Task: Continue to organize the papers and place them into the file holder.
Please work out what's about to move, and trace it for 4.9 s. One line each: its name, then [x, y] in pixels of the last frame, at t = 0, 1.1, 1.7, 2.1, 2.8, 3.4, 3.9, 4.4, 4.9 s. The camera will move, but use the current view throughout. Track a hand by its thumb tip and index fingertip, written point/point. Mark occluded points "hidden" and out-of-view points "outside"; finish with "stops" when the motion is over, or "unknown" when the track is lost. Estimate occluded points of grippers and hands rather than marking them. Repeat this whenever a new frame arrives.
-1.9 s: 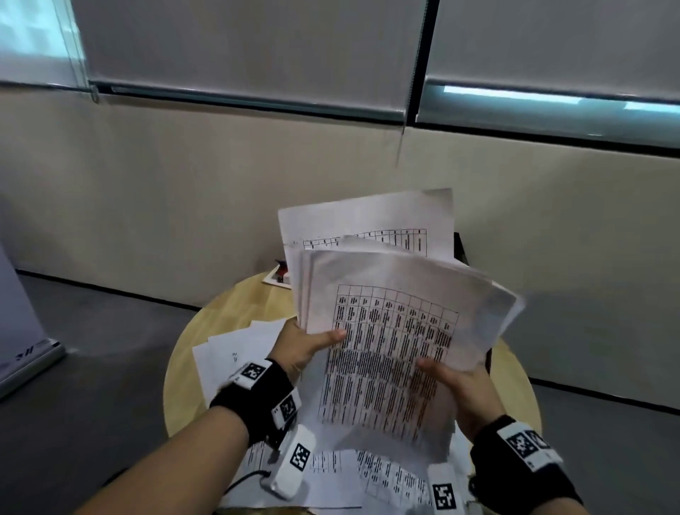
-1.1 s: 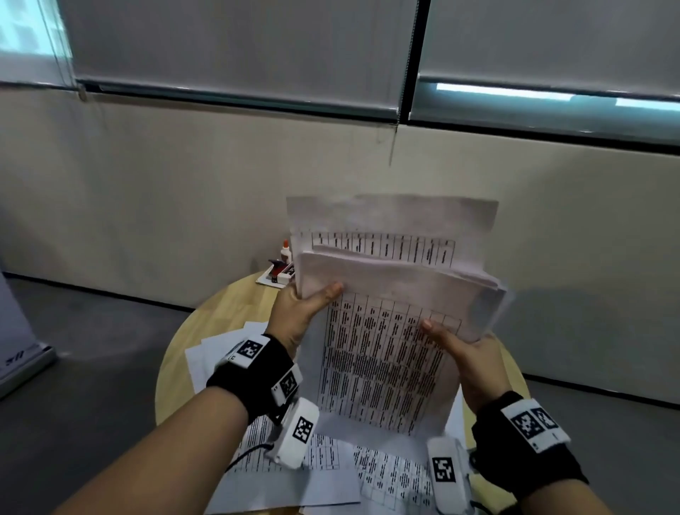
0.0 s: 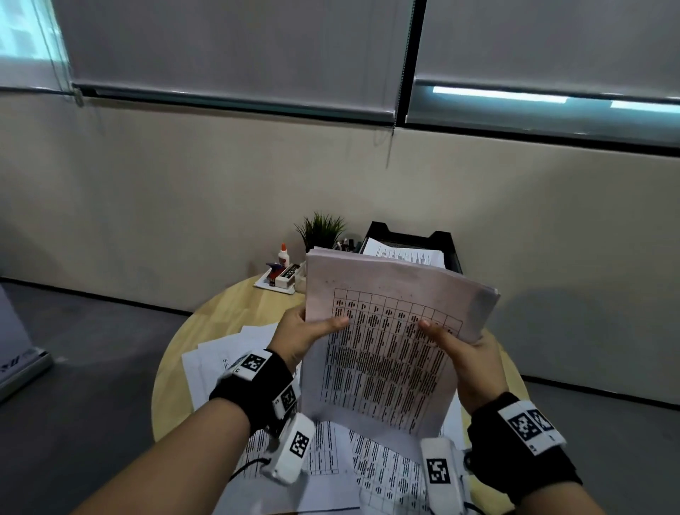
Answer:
stack of printed papers: [385, 350] [390, 415] [371, 440] [365, 436] [325, 449] [304, 420] [330, 449] [315, 489] [348, 458]
printed paper sheet: hidden [280, 401] [279, 412] [281, 417] [320, 426] [298, 410] [325, 438] hidden hidden
loose printed sheets: [388, 473] [388, 473] [388, 473] [388, 473] [406, 426] [396, 426] [441, 322] [375, 418] [367, 444]
left hand: [345, 321]/[340, 306] [345, 433]/[344, 419] [251, 443]/[226, 426] [250, 434]/[256, 422] [281, 440]/[278, 408] [251, 434]/[253, 409] [281, 460]/[281, 435] [283, 420]/[276, 422] [298, 440]/[295, 421]
right hand: [424, 325]/[428, 311] [418, 450]/[429, 439] [406, 485]/[417, 467] [385, 467]/[407, 447] [411, 466]/[454, 457] [457, 451]/[461, 450] [517, 340]/[518, 335] [431, 460]/[423, 461] [447, 451]/[443, 458]

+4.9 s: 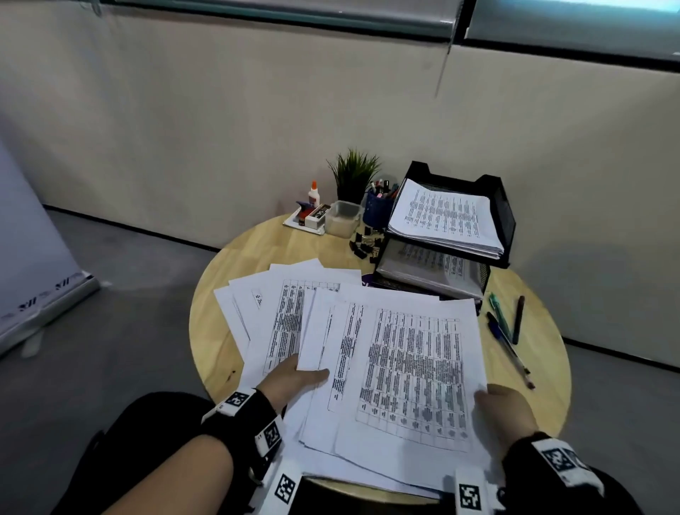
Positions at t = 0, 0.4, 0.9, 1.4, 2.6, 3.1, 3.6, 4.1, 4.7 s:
stack of printed papers: [377, 393] [377, 375] [390, 376] [404, 363] [399, 394] [380, 379] [411, 345] [451, 243] [423, 290]
fanned paper sheets: [268, 313] [268, 313] [268, 313] [296, 311] [324, 337] [321, 314] hidden hidden hidden
loose printed sheets: [409, 382] [384, 366] hidden hidden hidden hidden hidden hidden hidden
left hand: [330, 372]/[327, 355] [331, 386]/[330, 351] [340, 372]/[338, 344] [272, 337]/[223, 323] [328, 374]/[319, 357] [331, 390]/[325, 350] [340, 365]/[341, 321] [375, 234]/[358, 213] [375, 228]/[355, 206]
right hand: [478, 396]/[474, 403] [439, 391]/[456, 376] [436, 399]/[427, 384] [448, 386]/[439, 370] [456, 423]/[462, 400] [420, 408]/[427, 381] [454, 373]/[445, 348] [489, 285]/[485, 265] [474, 269]/[475, 256]

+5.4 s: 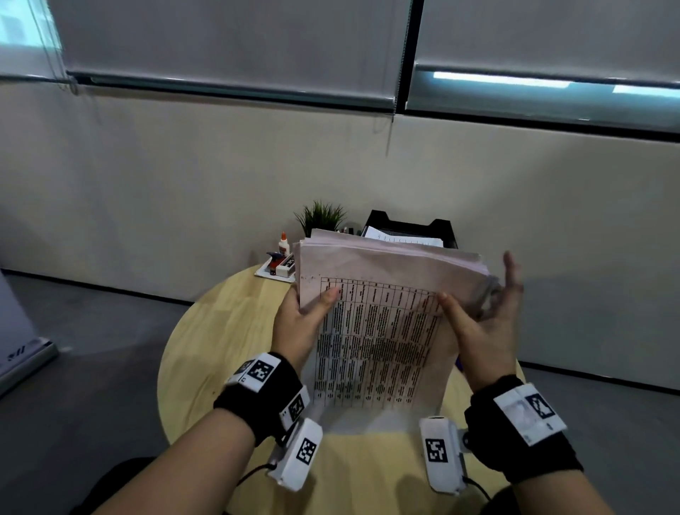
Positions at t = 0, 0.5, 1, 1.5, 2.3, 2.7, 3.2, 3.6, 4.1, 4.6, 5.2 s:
stack of printed papers: [380, 338] [380, 338] [382, 319] [379, 337] [374, 343] [381, 324] [369, 353] [380, 403] [387, 347] [397, 317] [395, 314]
left hand: [335, 287]/[322, 274] [331, 285]/[335, 278] [349, 300]/[337, 292] [318, 243]/[327, 261] [344, 366]/[328, 345] [339, 351]/[332, 341] [345, 392]/[336, 384] [347, 427]/[350, 403] [330, 390]/[346, 360] [356, 333]/[362, 316] [357, 311]/[353, 307]
right hand: [440, 296]/[501, 251] [441, 283]/[462, 256] [405, 329]/[414, 311] [407, 329]/[411, 312] [405, 334]/[408, 313] [400, 344]/[406, 323] [393, 389]/[402, 386] [398, 439]/[410, 438] [423, 380]/[411, 361] [435, 347]/[428, 340] [430, 325]/[431, 324]

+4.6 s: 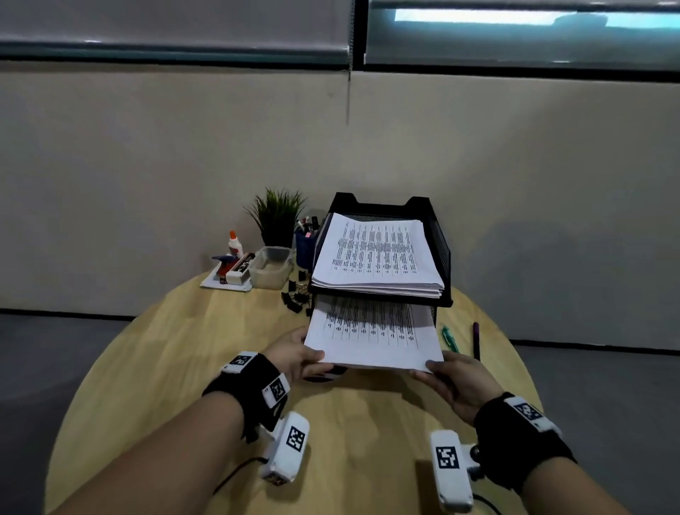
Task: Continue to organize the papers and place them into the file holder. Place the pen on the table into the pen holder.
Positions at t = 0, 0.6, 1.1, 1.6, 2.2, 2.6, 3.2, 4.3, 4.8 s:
green and purple pens: [463, 340] [463, 340] [463, 340] [463, 340] [475, 356] [483, 364] [506, 367] [328, 230] [326, 207]
blue and black pens: [467, 387] [467, 387] [467, 387] [467, 387] [472, 389] [468, 378] [462, 364] [227, 259] [218, 251]
left hand: [324, 357]/[331, 333] [327, 321]/[322, 315] [328, 322]/[317, 318] [441, 394]/[444, 380] [472, 383]/[452, 380] unknown
right hand: [426, 365]/[416, 355] [417, 331]/[418, 328] [452, 325]/[457, 342] [480, 378]/[472, 358] [485, 377]/[491, 364] [497, 391]/[501, 374] [512, 382]/[510, 384] [318, 218]/[314, 207] [310, 200]/[311, 190]

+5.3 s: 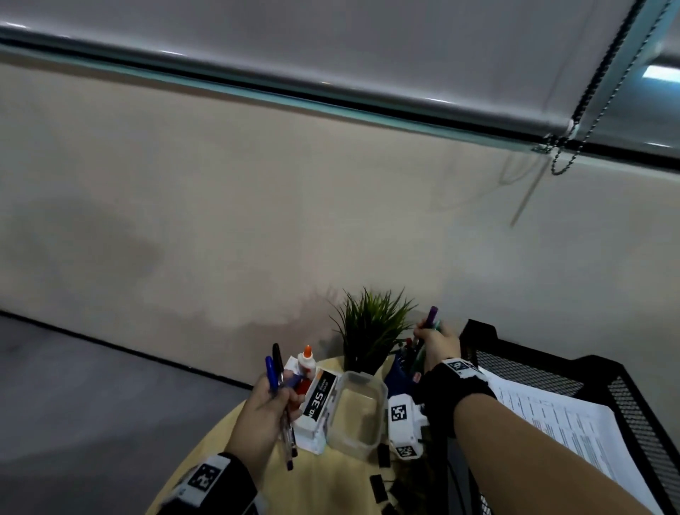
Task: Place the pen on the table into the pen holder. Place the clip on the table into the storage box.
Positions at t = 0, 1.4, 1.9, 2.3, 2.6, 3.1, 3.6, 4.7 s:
black binder clips: [392, 503] [392, 503] [392, 503] [392, 503] [392, 503] [392, 503] [393, 503] [365, 434]

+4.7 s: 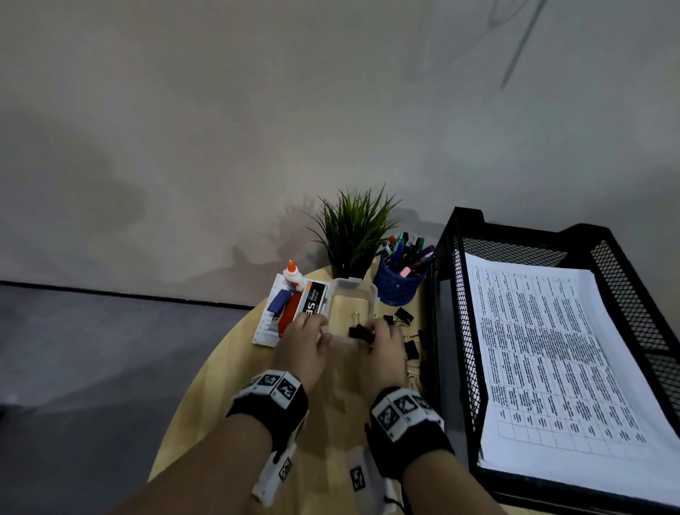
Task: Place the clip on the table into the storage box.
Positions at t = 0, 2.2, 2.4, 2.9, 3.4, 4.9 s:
black binder clips: [360, 331] [350, 316] stops
black binder clips: [410, 349] [410, 349] [398, 345] [374, 338] [357, 332] hidden

